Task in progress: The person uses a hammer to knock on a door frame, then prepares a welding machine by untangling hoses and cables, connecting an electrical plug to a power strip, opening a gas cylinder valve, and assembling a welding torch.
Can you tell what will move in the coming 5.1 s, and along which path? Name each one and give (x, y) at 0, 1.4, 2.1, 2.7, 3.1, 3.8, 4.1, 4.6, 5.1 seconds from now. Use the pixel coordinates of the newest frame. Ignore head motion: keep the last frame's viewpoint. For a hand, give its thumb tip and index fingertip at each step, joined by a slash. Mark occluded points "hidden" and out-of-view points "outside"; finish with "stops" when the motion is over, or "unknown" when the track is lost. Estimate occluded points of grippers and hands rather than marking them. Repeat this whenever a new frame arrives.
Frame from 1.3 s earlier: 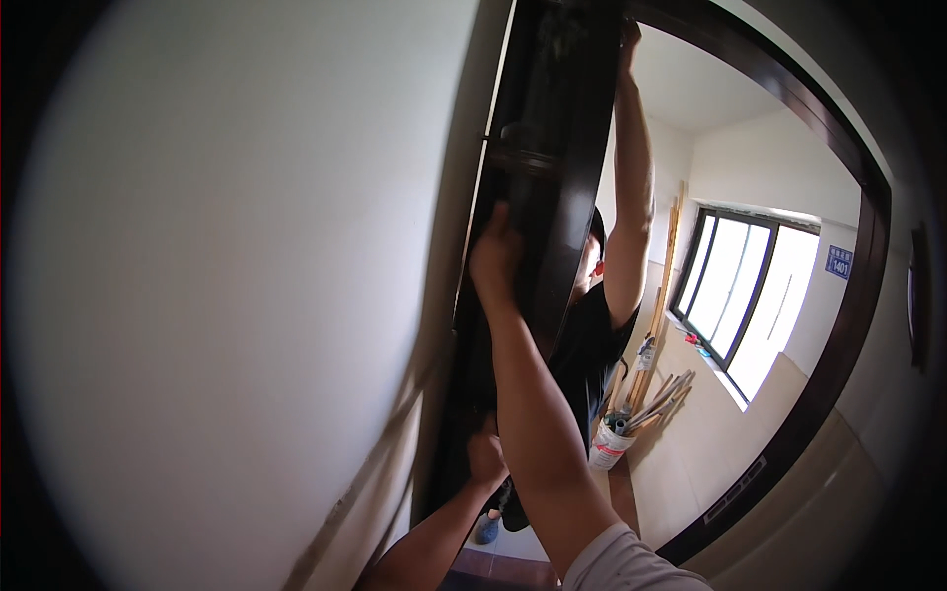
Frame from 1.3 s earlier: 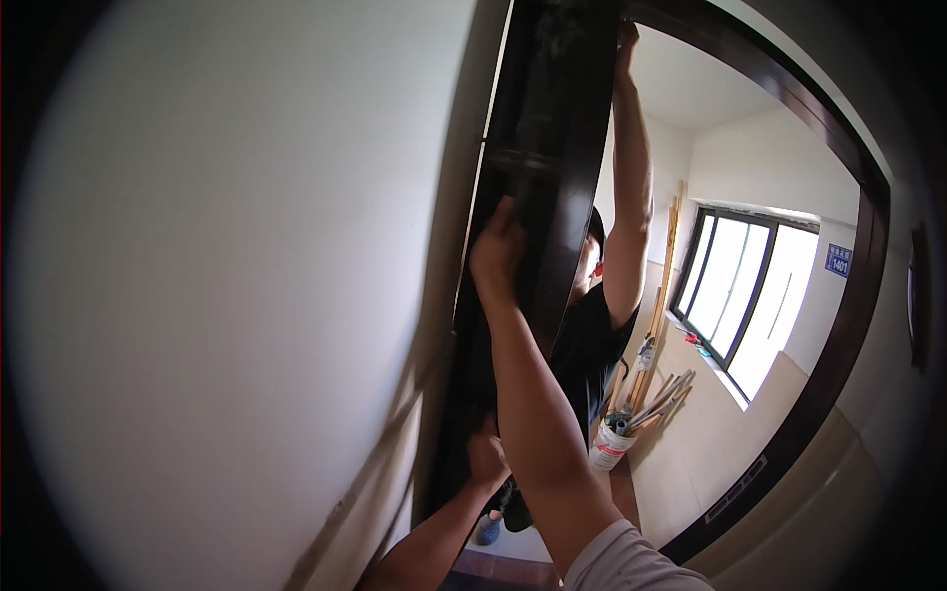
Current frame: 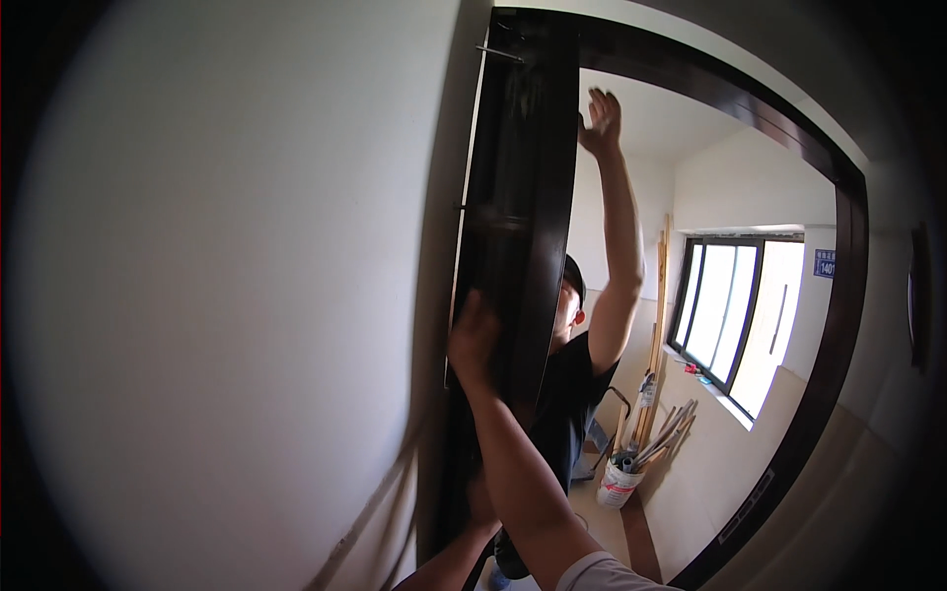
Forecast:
hammer with black and yellow handle: (485, 273) (516, 76) (523, 78) (499, 82) (529, 68) (570, 95) (635, 140) (626, 165) (662, 166)
left hand: (516, 481)/(510, 474) (555, 362)/(528, 348) (559, 360)/(532, 339) (553, 364)/(522, 342) (543, 364)/(519, 350) (557, 364)/(529, 345) (556, 363)/(522, 341) (555, 361)/(527, 344) (551, 360)/(520, 339)
right hand: (477, 295)/(470, 294) (502, 84)/(494, 106) (516, 83)/(503, 99) (492, 99)/(481, 115) (513, 84)/(497, 106) (584, 95)/(555, 134) (648, 142)/(616, 179) (631, 164)/(617, 208) (668, 168)/(648, 207)

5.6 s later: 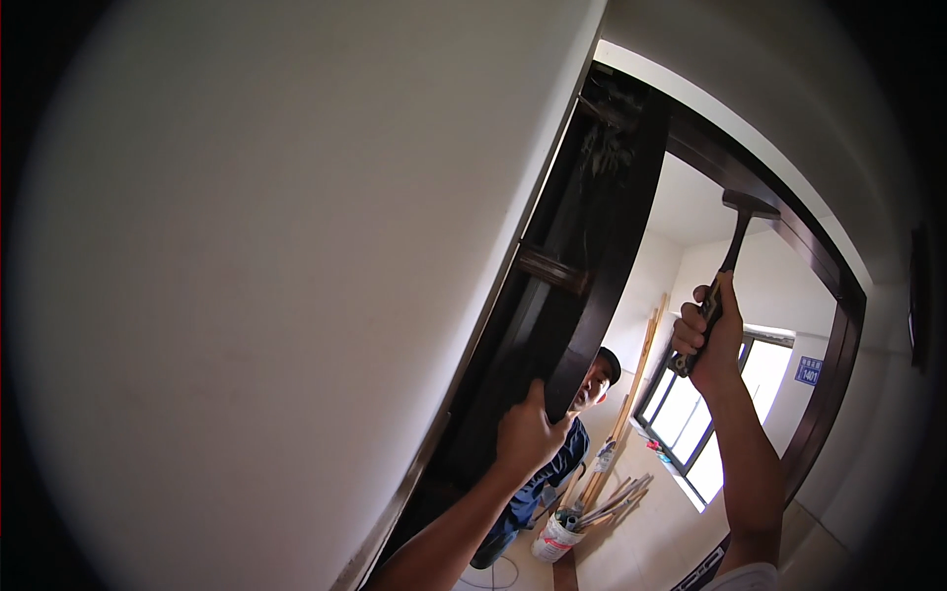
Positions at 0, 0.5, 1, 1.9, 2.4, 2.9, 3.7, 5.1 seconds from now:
hammer with black and yellow handle: (727, 269) (706, 263) (667, 205) (606, 157) (596, 145) (604, 150) (617, 204) (680, 286)
left hand: (570, 415)/(543, 390) (575, 415)/(549, 391) (568, 417)/(542, 389) (564, 416)/(540, 393) (567, 416)/(544, 393) (568, 414)/(545, 392) (566, 417)/(540, 395) (631, 161)/(629, 160)
right hand: (730, 271)/(701, 299) (716, 268)/(686, 302) (676, 199)/(638, 222) (594, 157)/(593, 168) (579, 141)/(570, 149) (588, 156)/(579, 167) (611, 201)/(610, 228) (606, 292)/(623, 271)

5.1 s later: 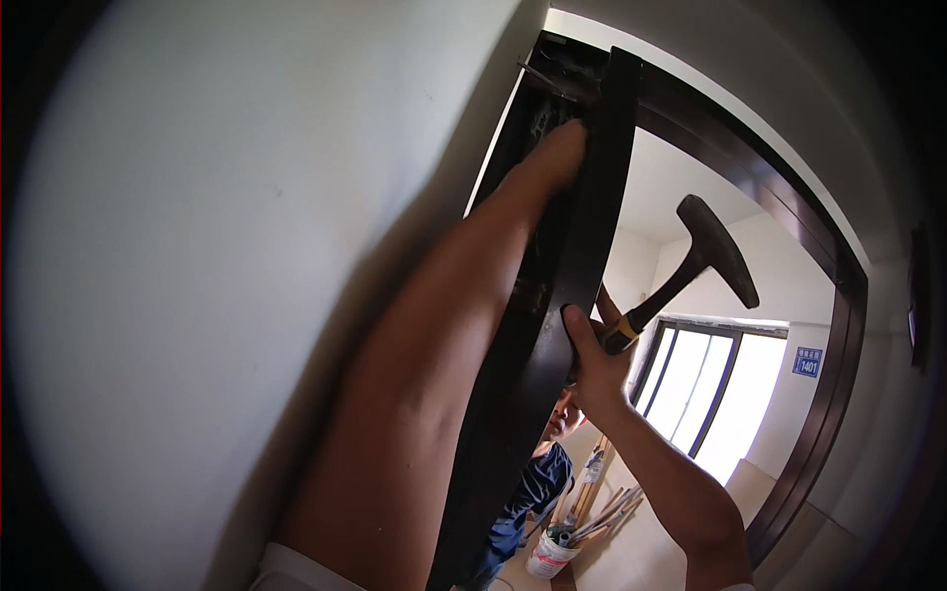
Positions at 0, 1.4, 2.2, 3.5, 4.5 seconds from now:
hammer with black and yellow handle: (669, 291) (676, 301) (683, 309) (669, 307) outside
left hand: (595, 139)/(593, 139) (567, 88)/(576, 91) (576, 91)/(586, 92) (534, 500)/(533, 469) outside
right hand: (568, 307)/(592, 276) (576, 310)/(590, 287) (580, 316)/(603, 288) (599, 296)/(598, 286) outside

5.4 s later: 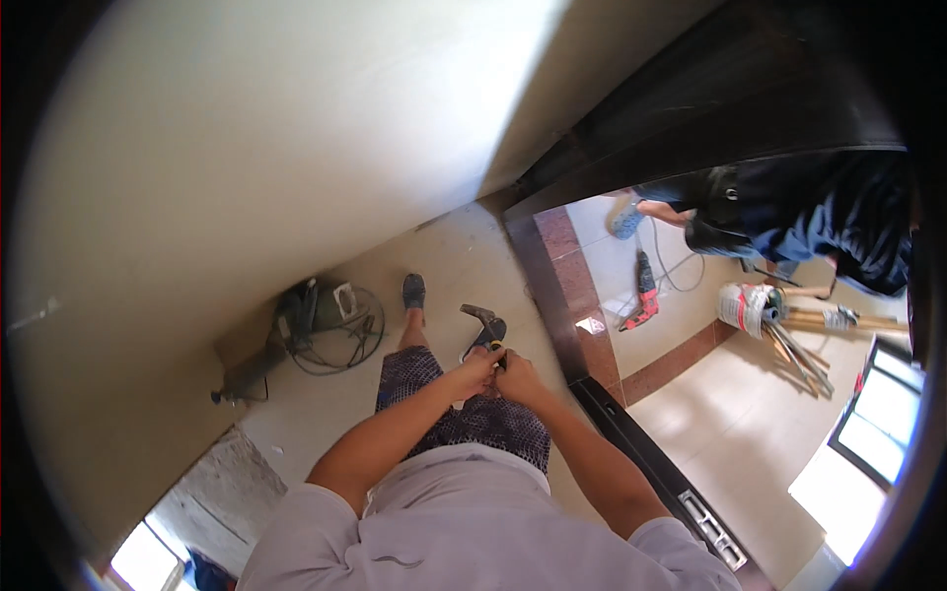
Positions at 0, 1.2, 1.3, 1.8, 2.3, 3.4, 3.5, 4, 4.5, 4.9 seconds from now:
hammer with black and yellow handle: (488, 337) (403, 293) stops
thin green tie wire: hidden (369, 330) (369, 330) (369, 330) (369, 330) (369, 330) (347, 316) (322, 310) (335, 315) (342, 317)
black power cord with plug: hidden (326, 338) (326, 338) (326, 338) (326, 338) (330, 314) (327, 313) (314, 296) stops
left hand: (497, 346)/(505, 358) (445, 333)/(447, 334) (453, 339)/(475, 343) (367, 413)/(370, 414) (336, 380)/(333, 378) (307, 323)/(304, 324) (306, 315)/(305, 319) (294, 324)/(299, 325) (298, 331)/(300, 330) (312, 336)/(309, 336)
right hand: (502, 367)/(506, 359) (460, 367)/(467, 358) (448, 370)/(453, 349) (466, 364)/(470, 358) (369, 347)/(372, 343) (316, 321)/(321, 317) (314, 319)/(319, 316) (312, 329)/(307, 327) stops

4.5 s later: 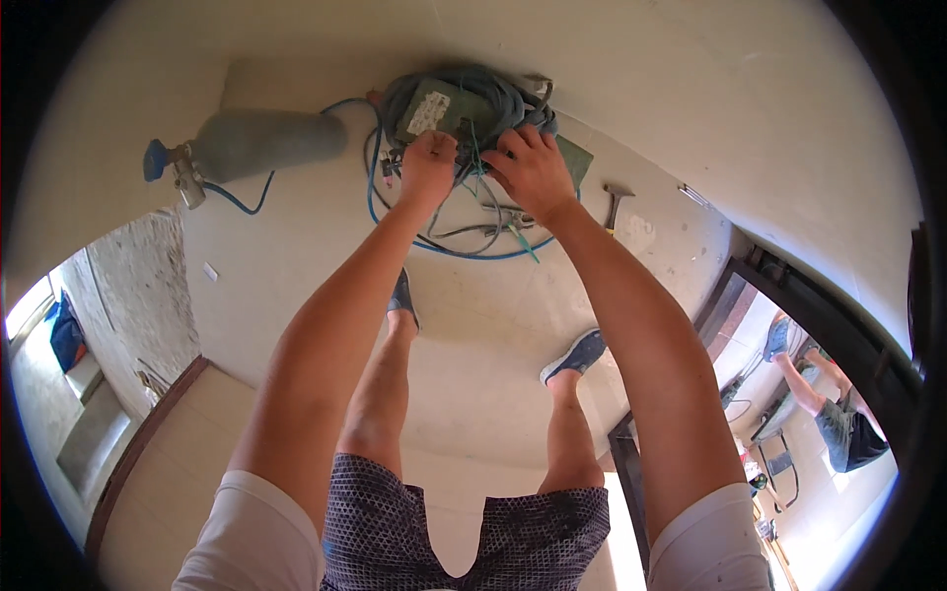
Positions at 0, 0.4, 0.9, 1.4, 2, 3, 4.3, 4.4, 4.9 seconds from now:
thin green tie wire: (475, 160) (483, 171) (488, 175) (490, 170) (491, 172) (567, 203) (493, 180) (489, 159) (492, 180)
black power cord with plug: (525, 115) (525, 115) (525, 111) (523, 132) (515, 146) (513, 121) stops
left hand: (455, 145)/(456, 147) (476, 181)/(475, 175) (472, 176)/(476, 174) (472, 179)/(477, 175) (469, 176)/(471, 168) (465, 171)/(488, 126) (502, 113)/(498, 125) (488, 111)/(483, 123) (488, 163)/(504, 151)
right hand: (498, 170)/(488, 160) (505, 170)/(493, 164) (507, 167)/(504, 162) (515, 154)/(519, 143) (522, 174)/(534, 175) (664, 222)/(649, 261) (497, 217)/(507, 227) (485, 192)/(490, 203) (486, 179)/(473, 197)

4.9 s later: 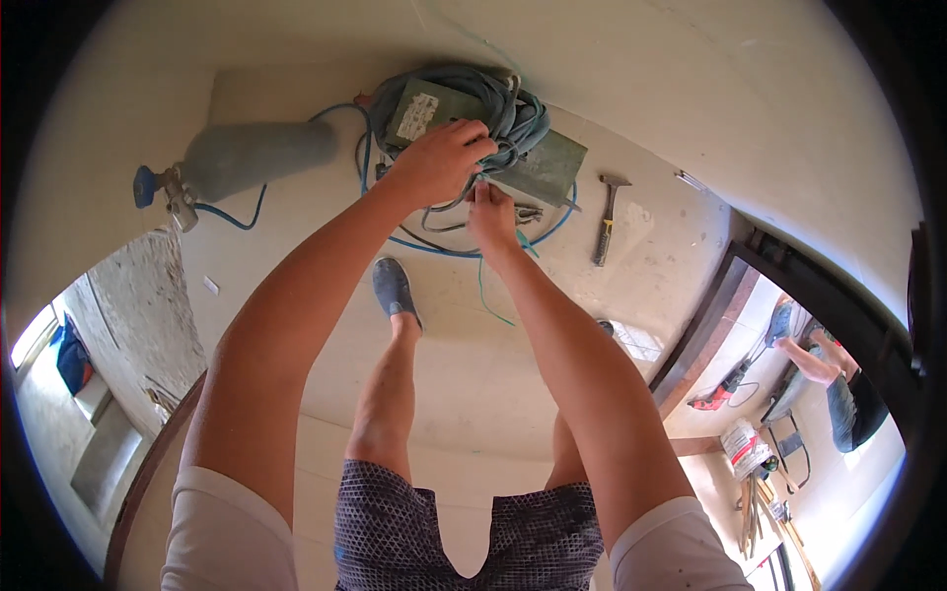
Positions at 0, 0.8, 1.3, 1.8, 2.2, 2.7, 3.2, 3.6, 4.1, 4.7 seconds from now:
thin green tie wire: (482, 177) (496, 145) (489, 183) (504, 145) (464, 141) (468, 129) (517, 219) (517, 219) (517, 219) (569, 136)
black power cord with plug: (505, 115) (503, 117) (514, 113) (514, 113) (514, 113) (524, 119) (551, 409) (545, 457) (489, 435) (492, 321)
metal ground clamp with black cable: (522, 214) (522, 214) (522, 214) (522, 214) (522, 214) (522, 214) (522, 214) (531, 219) (443, 418) (430, 442)
left hand: (476, 162)/(492, 148) (476, 126)/(487, 108) (486, 150)/(501, 143) (489, 199)/(494, 187) (331, 86)/(338, 116) (383, 58)/(370, 71) (464, 209)/(434, 185) (535, 367)/(516, 364) (489, 464)/(482, 468) (460, 201)/(428, 159)
right hand: (476, 178)/(464, 197) (489, 171)/(500, 176) (484, 178)/(496, 179) (496, 184)/(506, 192) (546, 218)/(538, 232) (502, 123)/(525, 123) (596, 379)/(590, 385) (588, 420)/(567, 428) (497, 434)/(489, 447) (561, 148)/(554, 156)

